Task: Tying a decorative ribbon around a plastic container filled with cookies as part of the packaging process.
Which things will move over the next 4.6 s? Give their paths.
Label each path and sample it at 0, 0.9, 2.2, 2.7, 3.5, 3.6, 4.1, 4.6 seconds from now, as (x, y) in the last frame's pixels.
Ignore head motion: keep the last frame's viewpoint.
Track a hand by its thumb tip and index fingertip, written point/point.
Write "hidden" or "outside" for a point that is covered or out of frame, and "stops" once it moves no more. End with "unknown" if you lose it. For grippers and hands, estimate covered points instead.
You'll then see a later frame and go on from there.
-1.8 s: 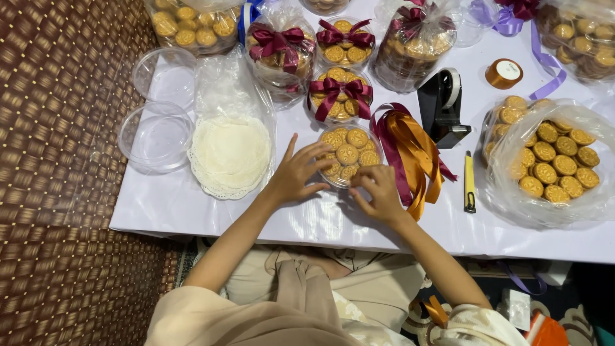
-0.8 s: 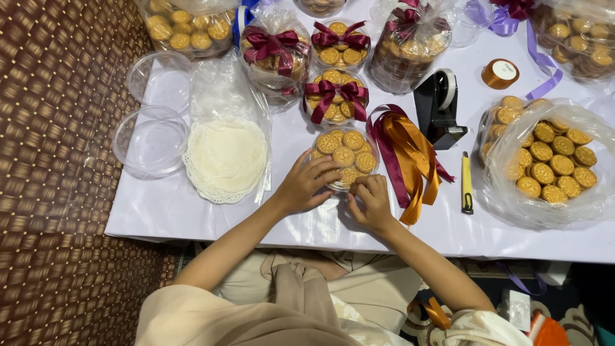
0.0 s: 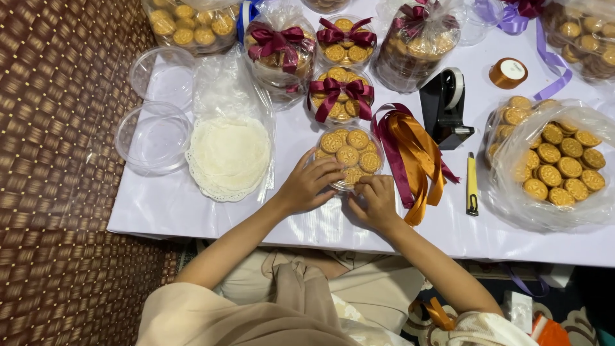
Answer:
left hand: (338, 190)/(346, 174) (339, 199)/(342, 179) (338, 195)/(333, 190) (335, 184)/(330, 181) stops

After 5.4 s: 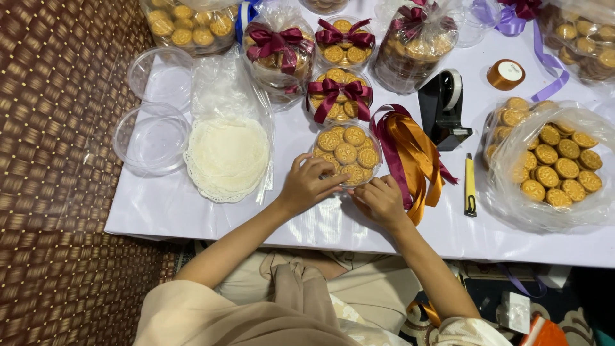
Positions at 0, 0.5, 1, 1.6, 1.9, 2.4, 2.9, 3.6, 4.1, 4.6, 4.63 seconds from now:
maroon satin ribbon strip: hidden hidden hidden hidden hidden hidden (381, 119) (386, 94) (365, 117) (366, 129) (366, 129)
left hand: (342, 186)/(344, 175) (340, 187)/(346, 177) (339, 187)/(342, 166) (334, 184)/(344, 156) (347, 189)/(338, 157) (347, 191)/(339, 161) (348, 191)/(340, 162) (331, 132)/(333, 120) (351, 115)/(349, 111) (331, 123)/(337, 117) (328, 125)/(333, 120)
right hand: (352, 190)/(355, 193) (353, 187)/(358, 190) (355, 190)/(356, 162) (343, 187)/(343, 158) (352, 182)/(340, 164) (373, 160)/(363, 167) (391, 111)/(392, 110) (416, 80)/(415, 79) (379, 117)/(376, 132) (402, 129)/(402, 137) (403, 130)/(402, 137)

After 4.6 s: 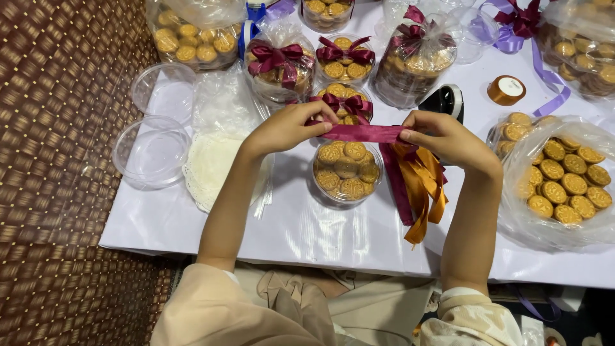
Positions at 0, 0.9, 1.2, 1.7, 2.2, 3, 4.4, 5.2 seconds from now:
round clear plastic container of cookies: (346, 171) (346, 171) (346, 171) (346, 171) (346, 171) (346, 164) (341, 182) (340, 182)
maroon satin ribbon strip: (365, 134) (343, 131) (331, 187) (330, 201) (330, 204) (330, 204) (330, 204) (298, 183)
left hand: (328, 130)/(333, 125) (265, 122)/(268, 123) (248, 184)/(253, 178) (252, 195)/(252, 185) (318, 197)/(312, 146) (334, 201)/(317, 138) (330, 217)/(312, 161) (290, 185)/(278, 175)
right hand: (402, 136)/(401, 142) (429, 144)/(425, 141) (420, 188)/(415, 183) (410, 201)/(412, 193) (367, 199)/(380, 148) (352, 203)/(375, 147) (348, 218)/(368, 168) (401, 188)/(403, 180)

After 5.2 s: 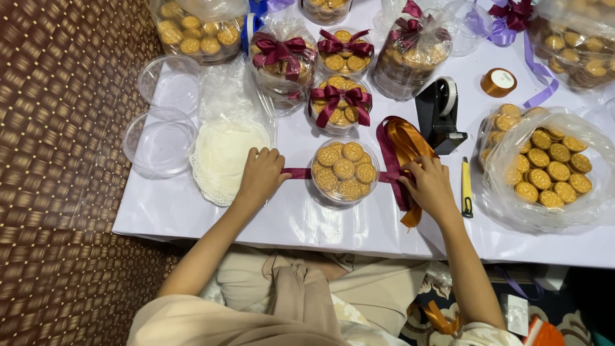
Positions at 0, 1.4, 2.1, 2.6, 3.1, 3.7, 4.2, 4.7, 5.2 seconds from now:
maroon satin ribbon strip: (300, 174) (341, 171) (346, 167) stops
left hand: (291, 175)/(279, 166) (340, 170)/(342, 157) (334, 183)/(339, 168) (329, 176)/(332, 161) (329, 166)/(328, 158) (331, 168)/(332, 163) (331, 168)/(331, 163) (331, 173)/(336, 166) (329, 175)/(336, 163)
right hand: (401, 178)/(403, 171) (349, 168)/(358, 163) (367, 174)/(361, 166) (371, 174)/(363, 172) (367, 176)/(356, 172) (364, 176)/(358, 167) (366, 174)/(356, 168) (366, 174)/(358, 170) (362, 171)/(356, 173)

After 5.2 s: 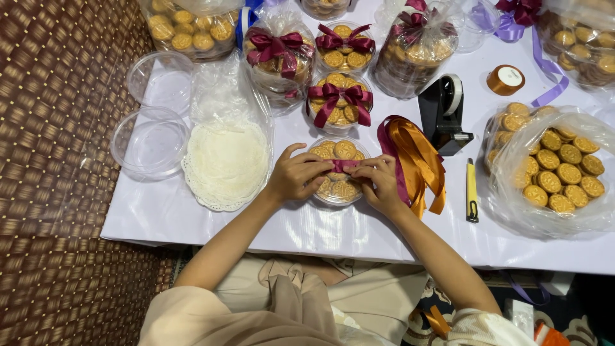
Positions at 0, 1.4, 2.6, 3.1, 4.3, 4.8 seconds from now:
small piece of clear tape: hidden hidden (457, 135) (459, 145) (345, 167) (345, 166)
right hand: (360, 173)/(354, 175) (436, 141)/(428, 133) (465, 137)/(461, 144) (457, 143)/(458, 149) (340, 174)/(351, 153) (338, 171)/(355, 155)

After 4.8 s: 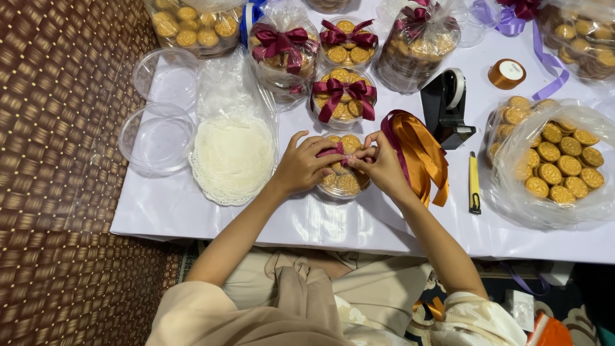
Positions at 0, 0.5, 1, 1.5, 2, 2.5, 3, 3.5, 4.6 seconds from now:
right hand: (342, 164)/(359, 148) (345, 164)/(363, 149) (344, 167)/(361, 153) (344, 168)/(357, 154) (346, 162)/(354, 147) (342, 161)/(353, 148) (358, 158)/(356, 162) (350, 163)/(346, 164) (357, 153)/(346, 155)

